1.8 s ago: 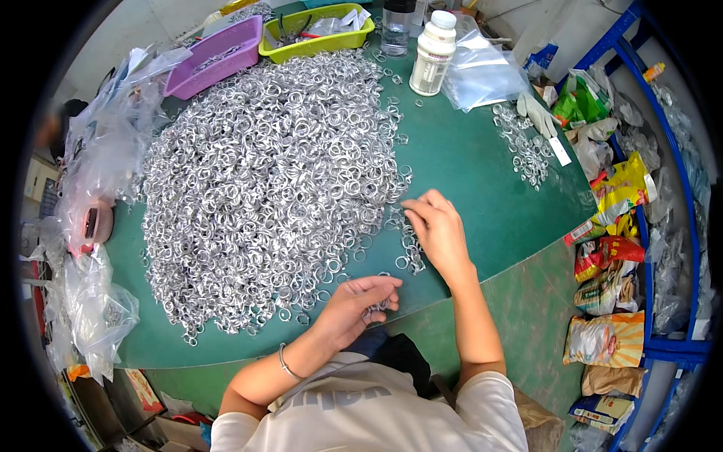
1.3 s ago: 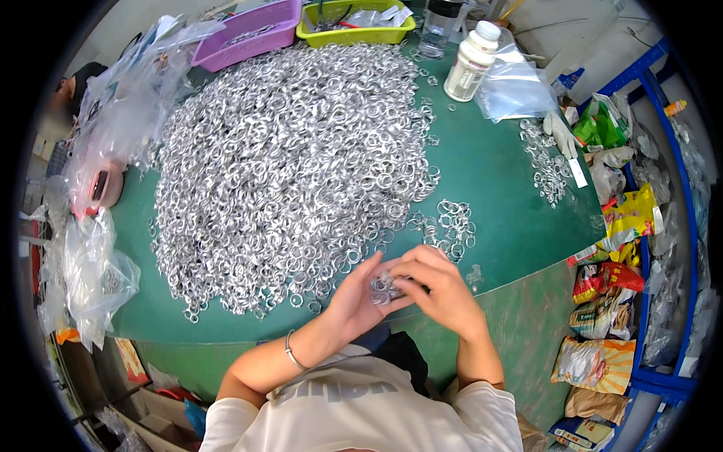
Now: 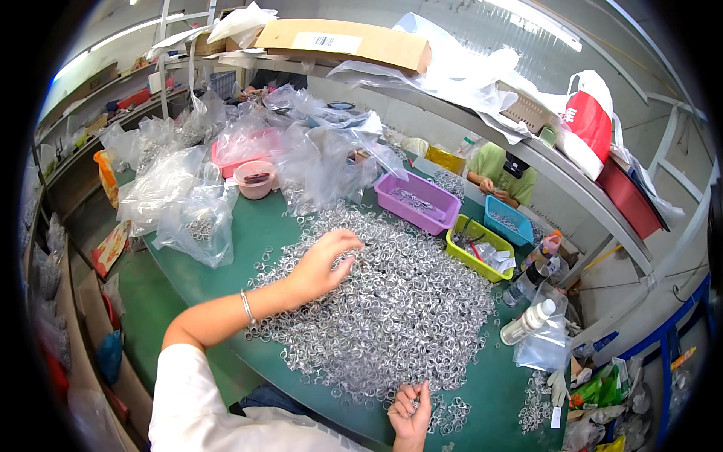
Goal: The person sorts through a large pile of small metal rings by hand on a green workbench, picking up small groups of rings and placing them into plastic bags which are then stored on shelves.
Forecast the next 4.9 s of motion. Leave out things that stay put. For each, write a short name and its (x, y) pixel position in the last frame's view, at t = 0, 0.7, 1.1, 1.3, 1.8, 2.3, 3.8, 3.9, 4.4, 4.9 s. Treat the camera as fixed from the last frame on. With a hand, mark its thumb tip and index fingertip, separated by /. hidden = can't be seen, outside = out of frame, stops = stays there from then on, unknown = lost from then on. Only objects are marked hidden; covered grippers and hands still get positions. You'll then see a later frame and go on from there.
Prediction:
clear plastic bag: hidden hidden hidden hidden hidden hidden hidden hidden (476, 93) (451, 124)
handful of metal rings: (415, 403) (416, 408) (415, 408) (412, 406) (411, 407) (407, 410) (401, 419) (400, 419) (398, 418) (395, 414)
left hand: (353, 263)/(362, 249) (441, 97)/(446, 93) (457, 71)/(431, 70) (452, 53)/(441, 46) (465, 129)/(477, 122) (469, 121)/(474, 114) (462, 84)/(475, 80) (461, 86)/(475, 82) (448, 105)/(465, 92) (447, 180)/(462, 182)
right hand: (428, 383)/(421, 390) (422, 385)/(415, 394) (419, 385)/(415, 398) (417, 382)/(412, 396) (417, 384)/(413, 398) (414, 386)/(412, 400) (412, 399)/(401, 401) (412, 399)/(400, 402) (409, 398)/(398, 400) (406, 392)/(393, 391)

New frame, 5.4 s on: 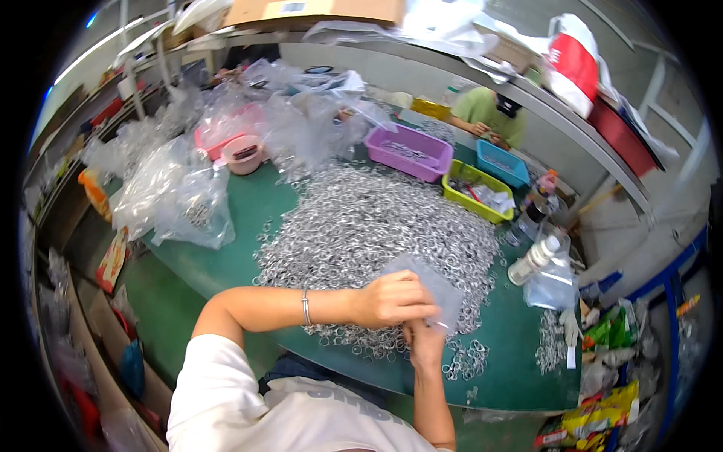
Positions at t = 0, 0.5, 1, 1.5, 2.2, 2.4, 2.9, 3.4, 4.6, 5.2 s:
clear plastic bag: (427, 292) (408, 320) (377, 306) (364, 267) (344, 274) (340, 271) (360, 267) (485, 317) (515, 349) (526, 335)
handful of metal rings: hidden hidden hidden (446, 321) (414, 322) (402, 323) (411, 375) hidden (523, 383) hidden
left hand: (418, 318)/(437, 312) (389, 247)/(397, 244) (365, 210)/(363, 213) (342, 214)/(345, 220) (395, 311)/(386, 270) (376, 328)/(374, 313) (379, 311)/(383, 307) (479, 331)/(484, 324) (515, 292)/(513, 301) (531, 296)/(540, 297)
right hand: (414, 308)/(418, 297) (465, 327)/(459, 336) (446, 306)/(448, 308) (461, 290)/(428, 288) (404, 310)/(402, 316) (379, 312)/(382, 323) (402, 342)/(396, 363) (475, 299)/(472, 290) (545, 367)/(537, 369) (538, 332)/(562, 322)

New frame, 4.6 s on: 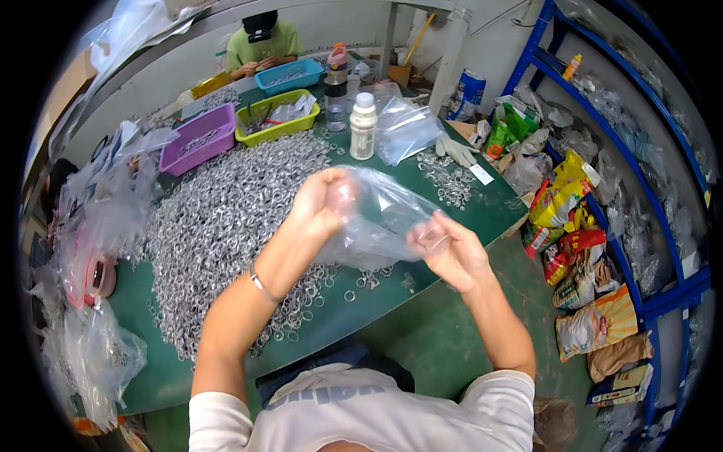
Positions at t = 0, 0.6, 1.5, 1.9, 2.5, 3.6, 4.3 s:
clear plastic bag: (378, 220) (375, 201) (371, 187) stops
small metal piece: hidden hidden (442, 203) (438, 201) (405, 235) hidden hidden
left hand: (342, 170)/(346, 180) (364, 159)/(375, 152) (333, 186)/(344, 148) (351, 202)/(359, 165) (398, 246)/(402, 226) outside unknown
right hand: (435, 207)/(427, 217) (397, 184)/(415, 156) (439, 206)/(444, 202) (441, 200)/(436, 201) (410, 238)/(397, 232) (219, 392)/(218, 395) (205, 384)/(202, 380)

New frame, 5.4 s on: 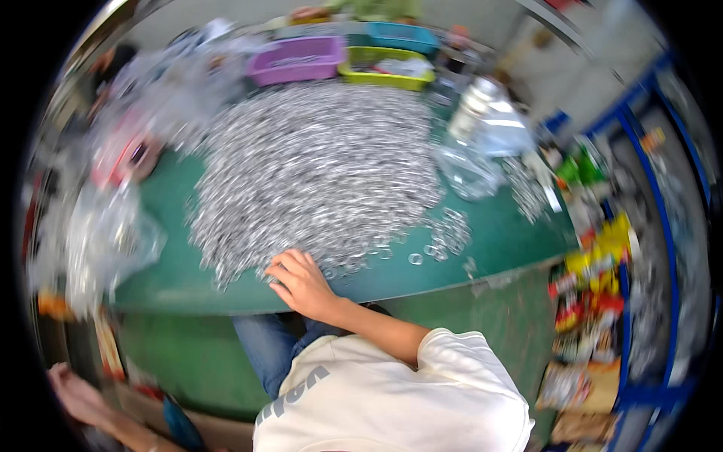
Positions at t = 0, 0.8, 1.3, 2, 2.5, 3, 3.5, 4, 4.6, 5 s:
right hand: (275, 286)/(269, 274) (516, 239)/(527, 232) (511, 223)/(522, 215) (526, 216)/(536, 207) (498, 222)/(515, 209) (517, 223)/(542, 226) (519, 217)/(541, 215) (487, 232)/(500, 220) (365, 291)/(363, 279) (421, 260)/(421, 255)

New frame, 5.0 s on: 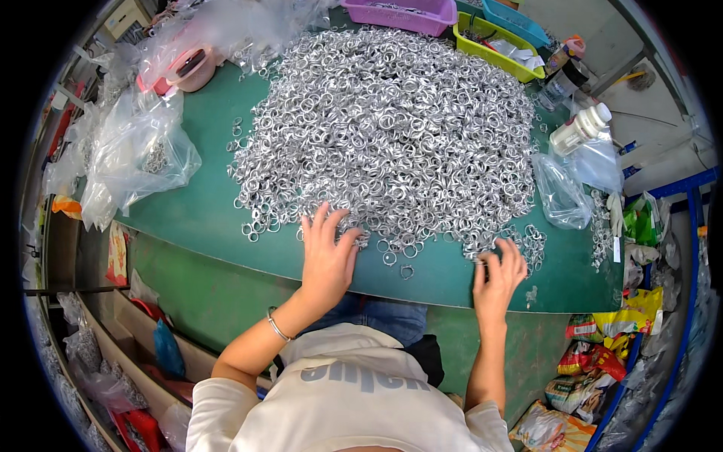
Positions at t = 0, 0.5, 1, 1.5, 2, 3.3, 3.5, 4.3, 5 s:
silver metal ring: hidden hidden hidden hidden (476, 255) (439, 254) (458, 264) (394, 282) hidden
left hand: (351, 249)/(359, 232) (371, 256)/(378, 238) (372, 265)/(383, 244) (386, 258)/(396, 244) (380, 263)/(389, 250) (384, 281)/(397, 265) (394, 273)/(404, 258) (397, 266)/(409, 277) (393, 235)/(405, 222)
right hand: (481, 262)/(484, 257) (431, 233)/(426, 222) (481, 253)/(485, 249) (446, 252)/(450, 246) (484, 254)/(484, 235) (448, 256)/(439, 253) (448, 261)/(444, 245) (424, 289)/(425, 269) (455, 253)/(456, 239)

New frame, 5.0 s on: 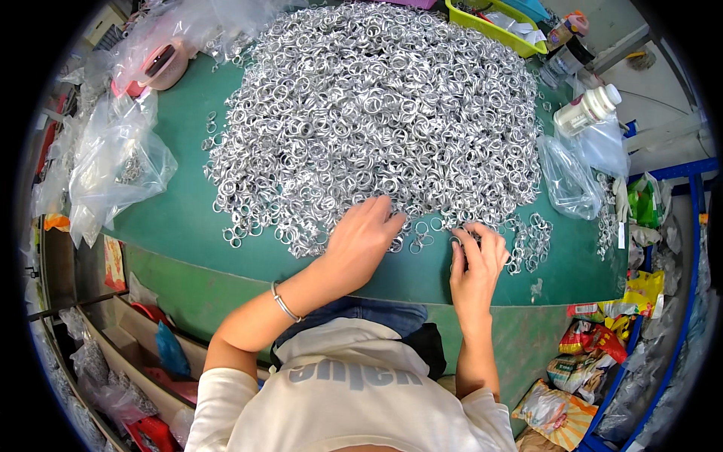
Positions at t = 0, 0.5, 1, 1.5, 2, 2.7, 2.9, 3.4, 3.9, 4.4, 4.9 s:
silver metal ring: hidden (380, 228) (387, 230) (396, 241) (394, 250) (399, 264) (396, 261) (403, 264) (375, 240) hidden hidden
silver metal ring: (456, 240) (460, 238) (428, 240) (411, 242) (406, 249) (413, 250) (410, 256) (412, 266) (434, 261) hidden hidden
silver metal ring: hidden hidden hidden hidden hidden hidden hidden hidden hidden (385, 228) (407, 212)
left hand: (387, 231)/(401, 216) (378, 221)/(390, 219) (388, 232)/(393, 230) (388, 242)/(395, 236) (390, 250)/(399, 252) (389, 259)/(395, 266) (388, 255)/(397, 263) (395, 257)/(407, 254) (369, 235)/(383, 228) (327, 246)/(339, 254) (329, 217)/(327, 207)
right hand: (456, 246)/(457, 232) (464, 242)/(461, 236) (427, 249)/(437, 228) (418, 247)/(410, 243) (407, 251)/(403, 239) (412, 257)/(411, 243) (411, 257)/(413, 247) (420, 263)/(417, 256) (442, 259)/(439, 254) (383, 242)/(386, 222) (412, 218)/(409, 210)

